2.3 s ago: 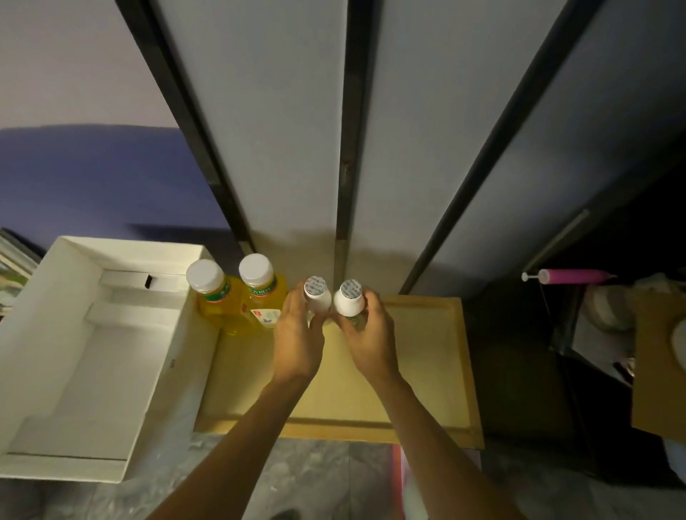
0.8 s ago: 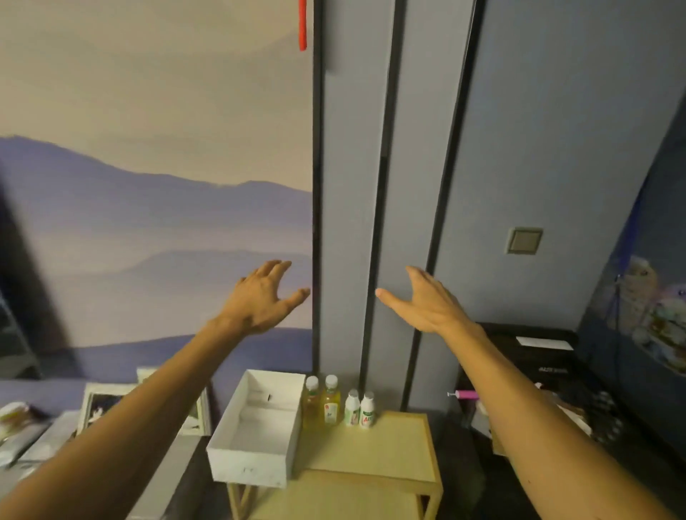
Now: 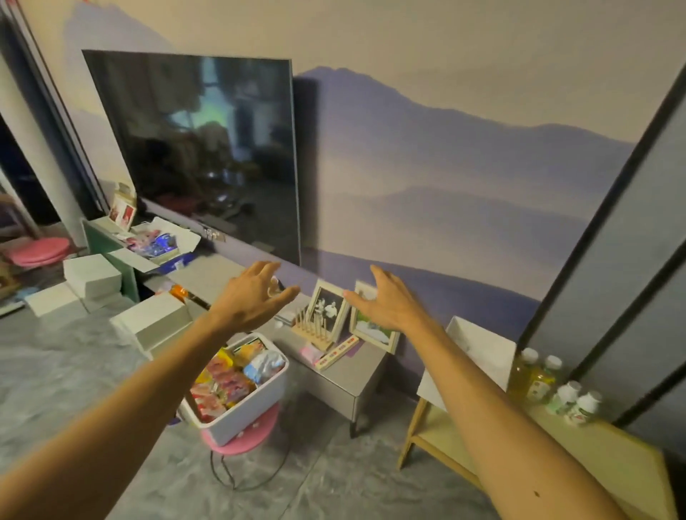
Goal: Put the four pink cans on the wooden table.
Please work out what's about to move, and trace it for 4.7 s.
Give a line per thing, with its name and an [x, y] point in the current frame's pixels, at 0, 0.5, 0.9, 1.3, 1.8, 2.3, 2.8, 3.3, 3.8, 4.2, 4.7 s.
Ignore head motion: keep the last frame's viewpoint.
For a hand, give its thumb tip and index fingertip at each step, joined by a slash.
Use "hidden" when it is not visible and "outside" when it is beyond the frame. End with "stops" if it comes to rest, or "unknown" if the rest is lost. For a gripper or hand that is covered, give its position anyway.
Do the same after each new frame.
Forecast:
four-pack of pink cans: [225, 384] [225, 384] [225, 384] [225, 384] [222, 381] [233, 295] [318, 238] [493, 315] [620, 361] [615, 370] [559, 408]
left hand: [301, 286]/[282, 261] [231, 322]/[214, 315] [210, 366]/[203, 354] [205, 394]/[219, 364] [208, 381]/[219, 362] [219, 295]/[228, 286] [288, 241]/[302, 209] [451, 308]/[465, 273] [575, 349]/[580, 318] [579, 364]/[575, 337] [535, 402]/[529, 383]
right hand: [343, 290]/[374, 263] [258, 318]/[280, 298] [225, 373]/[245, 356] [218, 404]/[237, 381] [230, 404]/[242, 380] [247, 309]/[259, 295] [333, 261]/[348, 250] [521, 345]/[551, 327] [656, 400]/[679, 385] [650, 400]/[660, 388] [580, 432]/[587, 421]

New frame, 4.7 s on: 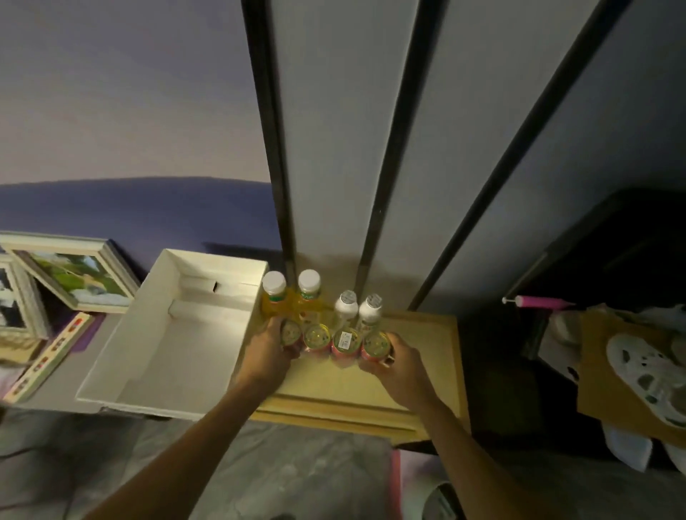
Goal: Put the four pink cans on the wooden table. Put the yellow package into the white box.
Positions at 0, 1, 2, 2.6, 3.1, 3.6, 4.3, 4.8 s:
left hand: [300, 349]/[291, 321] [299, 293]/[275, 256] unknown
right hand: [359, 364]/[370, 341] [380, 313]/[414, 271] unknown

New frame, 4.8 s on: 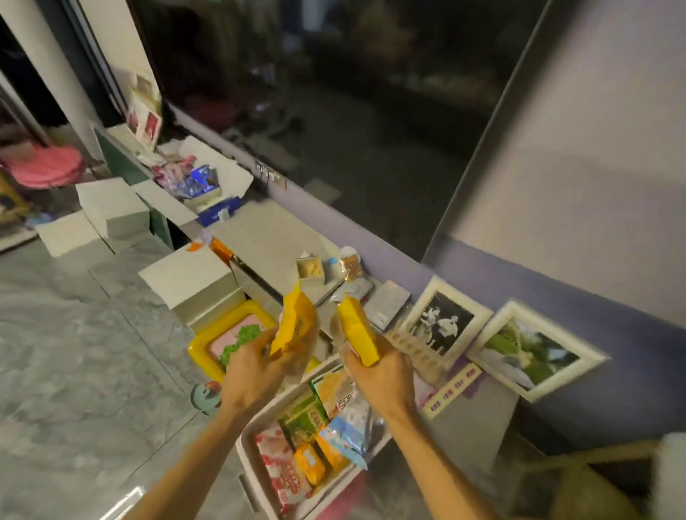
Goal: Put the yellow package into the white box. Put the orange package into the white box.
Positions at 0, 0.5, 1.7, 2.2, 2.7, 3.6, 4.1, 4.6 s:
yellow snack pouch: [295, 325] [556, 306] outside outside outside outside stops
yellow snack pouch: [357, 331] [681, 371] outside outside outside outside stops
left hand: [295, 350]/[296, 336] [545, 337]/[532, 340] outside outside outside outside outside/[641, 342] [343, 441]/[301, 391]
right hand: [345, 349]/[362, 366] [646, 391]/[657, 428] outside outside outside outside outside [390, 443]/[414, 380]

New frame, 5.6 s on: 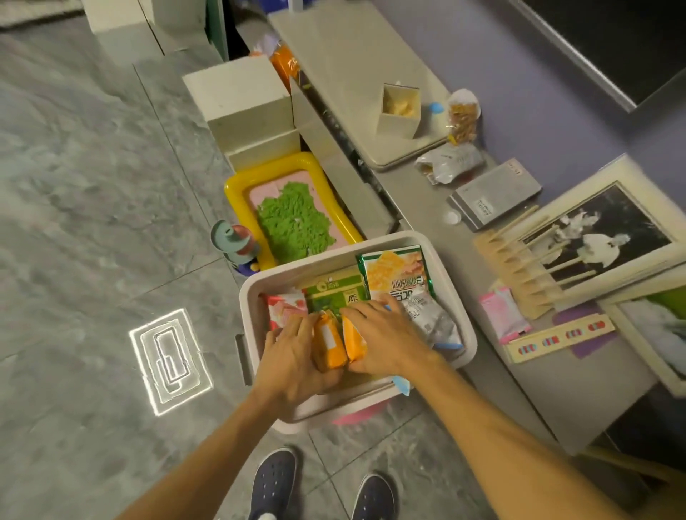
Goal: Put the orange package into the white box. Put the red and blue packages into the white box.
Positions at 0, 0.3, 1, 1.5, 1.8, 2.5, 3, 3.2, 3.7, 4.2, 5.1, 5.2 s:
small orange packet: [328, 342] [302, 298] hidden hidden hidden hidden outside outside outside stops
small orange packet: [355, 338] [350, 299] hidden hidden hidden hidden outside outside outside stops
left hand: [345, 370]/[319, 313] [324, 341]/[289, 257] unknown
right hand: [345, 364]/[343, 308] [328, 335]/[352, 254] unknown

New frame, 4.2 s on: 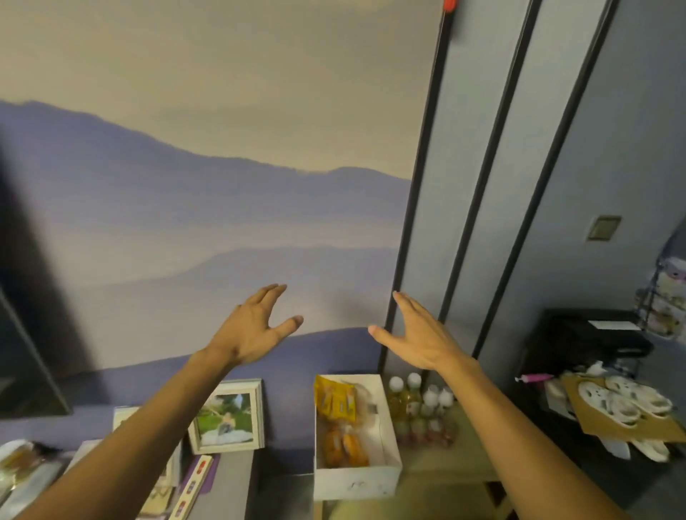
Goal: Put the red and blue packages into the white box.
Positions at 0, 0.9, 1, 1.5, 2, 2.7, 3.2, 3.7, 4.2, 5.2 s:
red wafer package: outside outside outside outside outside outside outside [248, 443] [339, 409] [347, 445]
blue and white snack bag: outside outside outside outside outside outside [63, 449] [352, 404] [389, 383] [366, 407]
left hand: [300, 314]/[286, 283] outside outside outside outside outside outside [227, 483]/[245, 402] [327, 425]/[331, 381] [340, 462]/[355, 425]
right hand: [370, 325]/[397, 287] outside outside outside outside outside [51, 470]/[119, 399] [330, 423]/[371, 375] [377, 392]/[404, 367] [353, 413]/[377, 392]

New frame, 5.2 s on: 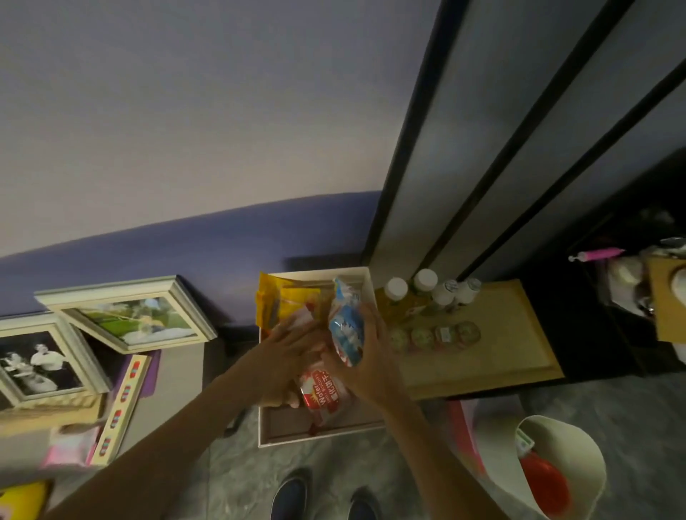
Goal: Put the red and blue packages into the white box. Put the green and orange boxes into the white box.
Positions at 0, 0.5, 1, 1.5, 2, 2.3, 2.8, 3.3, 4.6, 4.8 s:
red wafer package: [316, 377] [309, 357] stops
blue and white snack bag: [345, 325] [357, 349] stops
left hand: [305, 400]/[329, 346] [222, 209]/[214, 131] outside unknown
right hand: [322, 346]/[363, 301] [377, 207]/[444, 129] outside unknown

